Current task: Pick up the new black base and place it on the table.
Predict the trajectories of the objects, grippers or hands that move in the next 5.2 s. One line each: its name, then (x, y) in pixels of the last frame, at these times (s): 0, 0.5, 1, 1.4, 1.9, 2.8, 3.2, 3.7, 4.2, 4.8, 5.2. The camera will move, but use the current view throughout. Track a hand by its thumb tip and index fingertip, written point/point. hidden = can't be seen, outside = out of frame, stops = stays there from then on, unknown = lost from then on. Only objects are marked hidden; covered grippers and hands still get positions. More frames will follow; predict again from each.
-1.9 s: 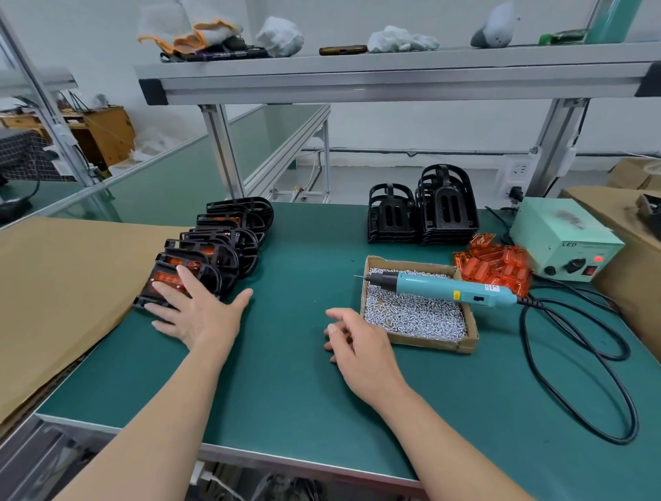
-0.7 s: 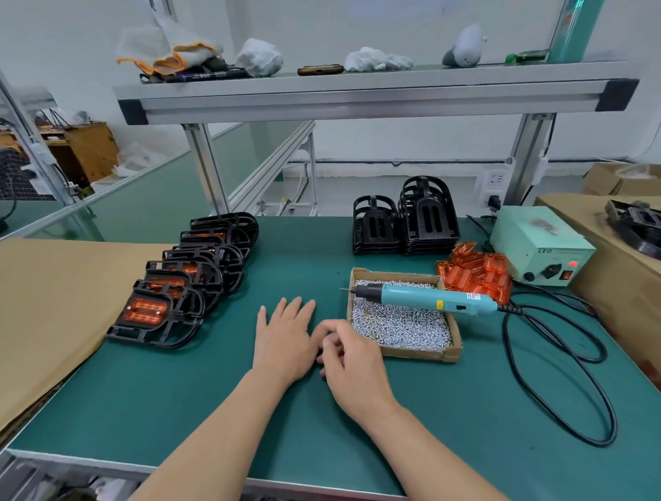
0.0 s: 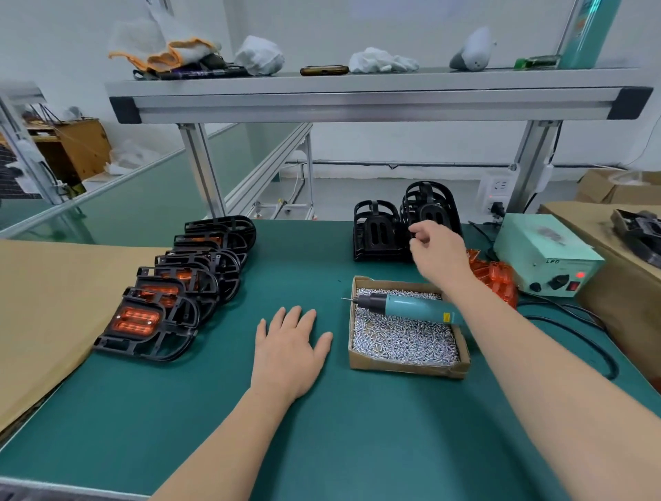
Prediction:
black plastic base: (431, 210) (429, 210) (428, 209) (422, 205) (386, 261) (368, 313) (397, 351) (384, 359) (389, 364) (377, 382) (376, 390)
left hand: (326, 330)/(311, 306) (326, 329)/(311, 305) (325, 330)/(310, 307) (326, 330)/(310, 306) (311, 322)/(305, 315) (337, 355)/(348, 332) (359, 382)/(347, 321) (351, 379)/(337, 332) (350, 377)/(344, 331) (323, 370)/(336, 336) (321, 368)/(337, 336)
right hand: (416, 239)/(410, 227) (428, 239)/(432, 227) (434, 235)/(427, 232) (428, 230)/(422, 217) (395, 300)/(382, 281) (367, 355)/(354, 347) (361, 365)/(355, 347) (376, 365)/(364, 359) (454, 337)/(432, 334) (434, 353)/(429, 340) (444, 369)/(429, 351)

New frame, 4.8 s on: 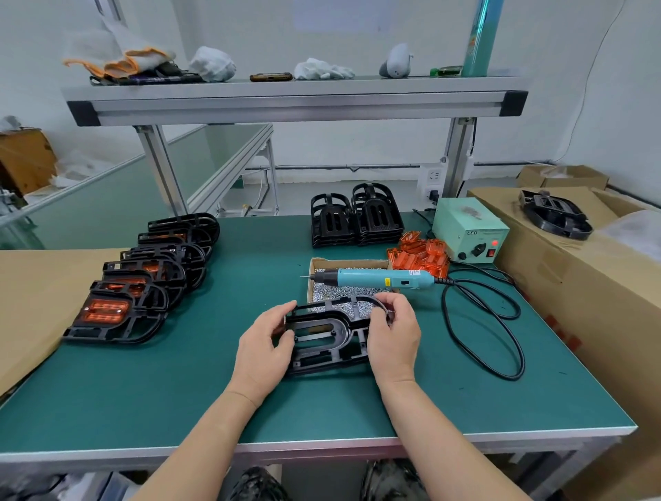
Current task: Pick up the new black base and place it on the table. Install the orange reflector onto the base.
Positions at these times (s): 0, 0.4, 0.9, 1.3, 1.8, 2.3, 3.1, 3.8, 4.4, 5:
black plastic base: (330, 335) (331, 341) (331, 351) (342, 349) (349, 350) (352, 360) stops
orange reflector: hidden hidden hidden hidden hidden (398, 255) (387, 247) (325, 299) (316, 311) (306, 309)
left hand: (286, 334)/(296, 304) (284, 333)/(297, 304) (297, 332)/(299, 320) (305, 329)/(306, 313) (307, 328)/(307, 313) (313, 339)/(315, 328) (303, 326)/(306, 322) (292, 314)/(300, 318) (312, 327)/(305, 297) (313, 330)/(305, 310)
right hand: (378, 309)/(373, 299) (387, 321)/(373, 308) (385, 323)/(370, 313) (394, 291)/(404, 275) (411, 250)/(404, 237) (400, 258)/(396, 252) (396, 243)/(395, 234) (345, 297)/(334, 282) (337, 306)/(326, 296) (314, 314)/(305, 288)

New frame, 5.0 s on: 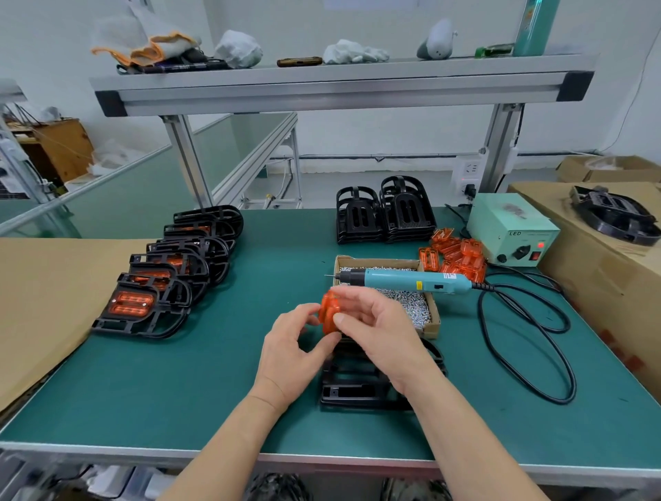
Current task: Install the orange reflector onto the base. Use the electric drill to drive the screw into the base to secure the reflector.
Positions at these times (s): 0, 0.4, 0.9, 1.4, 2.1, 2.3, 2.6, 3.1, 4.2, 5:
orange reflector: (330, 313) (317, 311) (336, 312) (345, 349) (342, 359) (345, 351) (371, 335) (354, 365) (360, 369) (361, 369)
teal electric screwdriver: (404, 280) (404, 280) (404, 280) (404, 280) (404, 280) (404, 280) (404, 280) (404, 280) (402, 279) (438, 264)
left hand: (337, 336)/(329, 314) (336, 328)/(331, 309) (337, 329)/(321, 289) (338, 336)/(336, 307) (339, 342)/(322, 351) (330, 328)/(322, 345) (321, 329)/(319, 344) (327, 333)/(322, 346) (360, 364)/(339, 295) (375, 367)/(332, 291)
right hand: (340, 319)/(331, 291) (346, 316)/(333, 296) (358, 317)/(353, 300) (369, 333)/(362, 313) (357, 343)/(350, 339) (366, 340)/(361, 341) (392, 331)/(394, 333) (373, 351)/(375, 356) (400, 277)/(399, 289) (428, 243)/(426, 254)

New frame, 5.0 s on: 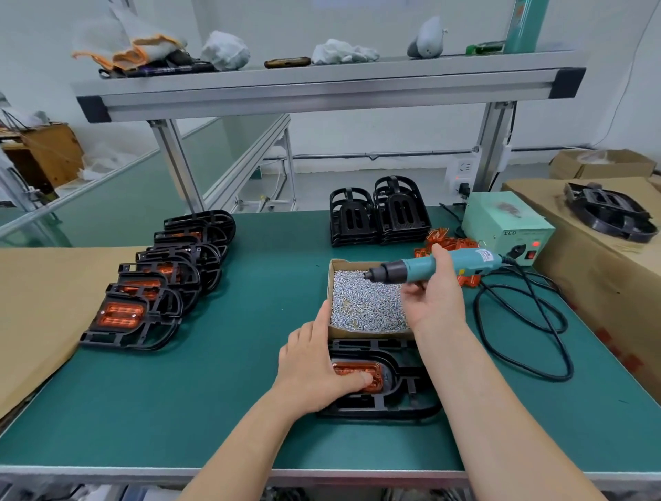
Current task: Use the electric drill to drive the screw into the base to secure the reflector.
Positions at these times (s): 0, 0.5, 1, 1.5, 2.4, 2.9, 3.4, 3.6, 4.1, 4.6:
teal electric screwdriver: (434, 267) (456, 259) (463, 256) (461, 259) (453, 267) (446, 270) (445, 274) (446, 275) (442, 270) (442, 270)
small silver screw: hidden hidden hidden (364, 314) (358, 321) (355, 325) (358, 330) stops
left hand: (373, 373)/(327, 296) (378, 318)/(379, 309) (369, 301)/(374, 308) (364, 317)/(367, 317) (358, 324)/(360, 325) (346, 330)/(351, 333) (348, 335)/(357, 334) (352, 336)/(362, 334) (352, 331)/(370, 314) (357, 330)/(369, 307)
right hand: (424, 244)/(422, 255) (436, 235)/(438, 242) (450, 219)/(456, 230) (449, 224)/(454, 234) (439, 231)/(443, 241) (428, 236)/(435, 247) (424, 244)/(435, 252) (426, 247)/(438, 256) (419, 243)/(429, 247) (418, 245)/(429, 251)

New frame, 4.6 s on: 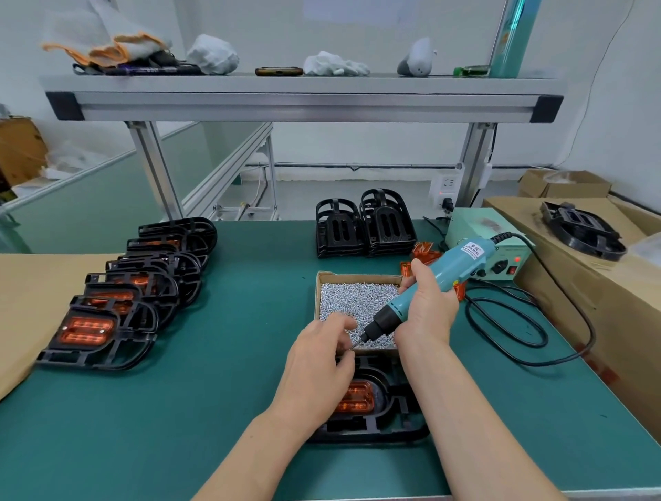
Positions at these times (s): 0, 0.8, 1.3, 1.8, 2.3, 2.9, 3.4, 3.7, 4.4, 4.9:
teal electric screwdriver: (432, 287) (452, 283) (451, 285) (458, 290) (456, 286) (432, 287) (427, 289) (428, 290) (471, 281) (457, 286)
small silver screw: (352, 348) (368, 370) (370, 378) (376, 386) (380, 388) (371, 395) stops
left hand: (347, 349)/(360, 326) (353, 394)/(340, 345) (361, 391)/(339, 339) (359, 387)/(339, 336) (358, 386)/(338, 335) (359, 386)/(339, 336) (358, 385)/(340, 336) (360, 388)/(342, 337) (352, 323)/(356, 306) (351, 315)/(355, 321)
right hand: (408, 262)/(419, 268) (421, 263)/(438, 269) (416, 264)/(432, 268) (421, 272)/(433, 278) (416, 270)/(429, 276) (392, 279)/(405, 283) (383, 285)/(397, 296) (386, 283)/(398, 293) (445, 254)/(452, 267) (431, 258)/(442, 272)

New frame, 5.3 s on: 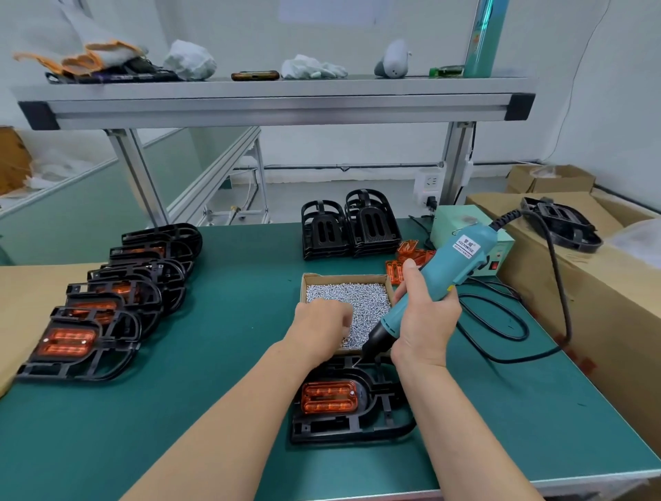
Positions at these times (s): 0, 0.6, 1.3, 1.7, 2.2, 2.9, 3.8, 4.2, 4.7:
teal electric screwdriver: (433, 288) (436, 286) (429, 289) (427, 289) (421, 294) (394, 288) (338, 287) (322, 291) (326, 291)
small silver screw: hidden hidden (331, 356) (329, 358) (328, 365) (317, 384) (303, 396) hidden hidden
left hand: (342, 320)/(347, 326) (331, 315)/(337, 323) (327, 367)/(326, 361) (326, 367)/(327, 362) (326, 370)/(328, 372) (294, 402)/(304, 386) (301, 399)/(306, 389) (298, 399)/(305, 386) (301, 401)/(306, 392)
right hand: (407, 260)/(418, 274) (410, 258)/(422, 270) (405, 258)/(416, 266) (404, 258)/(414, 266) (399, 263)/(409, 273) (364, 266)/(376, 279) (302, 280)/(313, 293) (284, 290)/(299, 302) (288, 291)/(306, 309)

